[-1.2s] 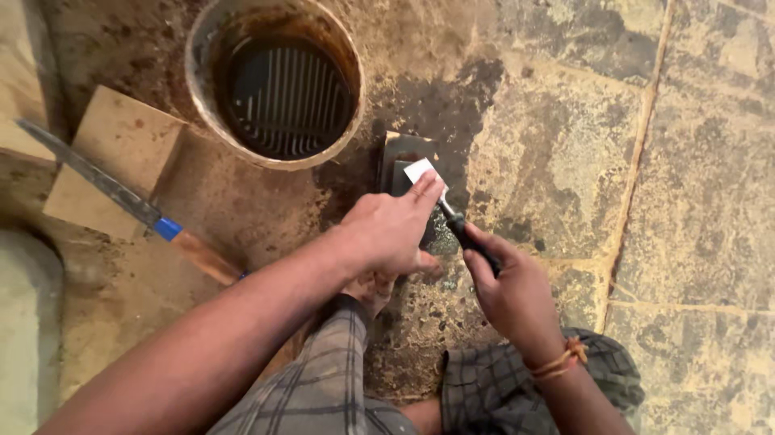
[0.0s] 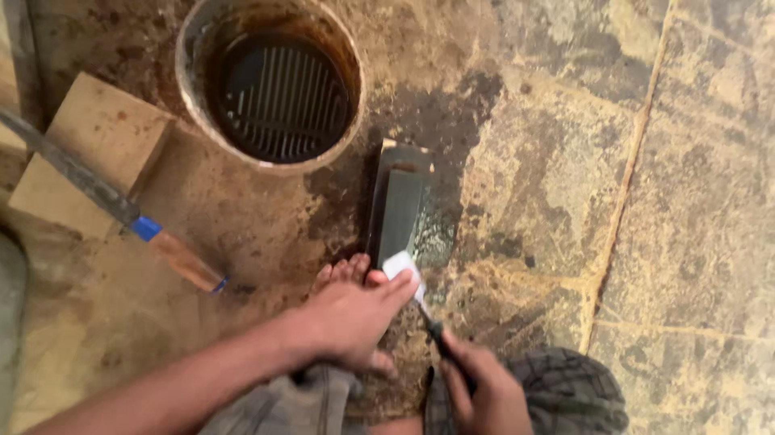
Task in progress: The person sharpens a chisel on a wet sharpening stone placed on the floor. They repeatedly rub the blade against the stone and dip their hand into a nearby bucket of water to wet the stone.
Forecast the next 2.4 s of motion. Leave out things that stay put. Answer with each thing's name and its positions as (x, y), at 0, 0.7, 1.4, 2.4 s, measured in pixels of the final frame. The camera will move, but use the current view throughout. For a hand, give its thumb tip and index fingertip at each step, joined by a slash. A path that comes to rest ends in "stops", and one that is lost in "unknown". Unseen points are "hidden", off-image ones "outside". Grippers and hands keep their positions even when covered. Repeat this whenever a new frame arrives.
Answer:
chisel with black handle: (429, 319) (443, 234) (433, 300) (430, 309)
left hand: (398, 370)/(420, 264) (427, 291)/(425, 195) (403, 357)/(419, 255) (402, 343)/(418, 251)
right hand: (443, 348)/(439, 316) (463, 283)/(463, 262) (446, 335)/(445, 302) (443, 341)/(442, 313)

